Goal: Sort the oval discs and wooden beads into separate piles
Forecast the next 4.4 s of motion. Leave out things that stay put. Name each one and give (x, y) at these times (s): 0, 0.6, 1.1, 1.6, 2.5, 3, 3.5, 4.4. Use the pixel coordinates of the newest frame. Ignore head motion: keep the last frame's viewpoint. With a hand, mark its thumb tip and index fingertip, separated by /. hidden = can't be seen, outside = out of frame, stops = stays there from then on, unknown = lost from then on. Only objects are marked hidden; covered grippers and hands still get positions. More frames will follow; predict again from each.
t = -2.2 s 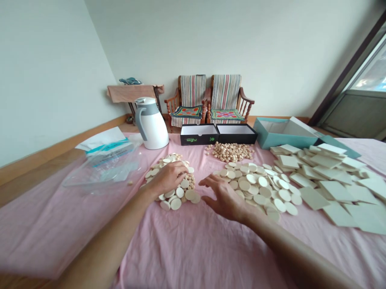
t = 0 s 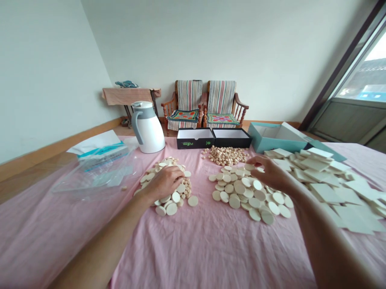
pale wooden disc: (193, 201) (193, 201) (219, 182) (224, 171) hidden hidden hidden hidden
pale wooden disc: (187, 173) (187, 173) (187, 173) (187, 173) (203, 172) hidden hidden hidden
left hand: (183, 178)/(186, 180) (180, 173)/(183, 174) (178, 171)/(181, 171) (176, 170)/(180, 171) (177, 172)/(181, 171) (186, 173)/(189, 175) (190, 171)/(194, 174) (186, 176)/(191, 179)
right hand: (251, 170)/(246, 165) (204, 201)/(198, 196) (220, 187)/(218, 181) (227, 175)/(223, 171) (205, 176)/(200, 173) (220, 197)/(215, 198) (224, 194)/(219, 197) (222, 197)/(219, 199)

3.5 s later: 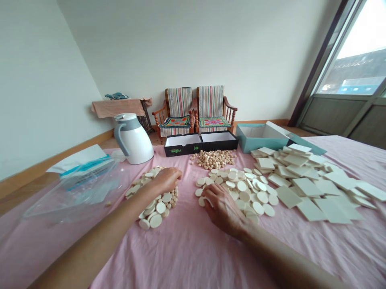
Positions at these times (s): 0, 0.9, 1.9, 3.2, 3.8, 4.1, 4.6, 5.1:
left hand: (176, 179)/(181, 182) (172, 185)/(177, 187) (184, 179)/(188, 179) (172, 193)/(177, 196) (183, 174)/(185, 176) (176, 197)/(180, 197) (185, 162)/(188, 160) (167, 183)/(172, 184)
right hand: (207, 201)/(203, 203) (207, 203)/(203, 206) (206, 203)/(204, 207) (203, 205)/(203, 210) (203, 205)/(204, 210) (203, 205)/(204, 210) stops

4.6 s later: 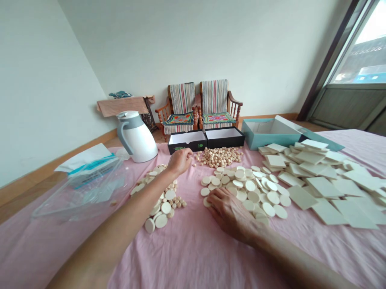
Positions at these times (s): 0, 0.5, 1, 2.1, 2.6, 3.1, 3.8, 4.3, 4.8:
left hand: (190, 160)/(193, 158) (171, 182)/(177, 183) (186, 162)/(192, 159) (194, 163)/(196, 163) unknown

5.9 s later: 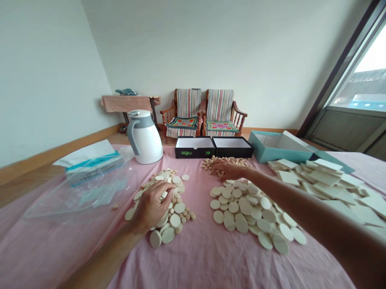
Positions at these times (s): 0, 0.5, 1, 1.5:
right hand: (220, 179)/(215, 176) (229, 172)/(227, 172) unknown

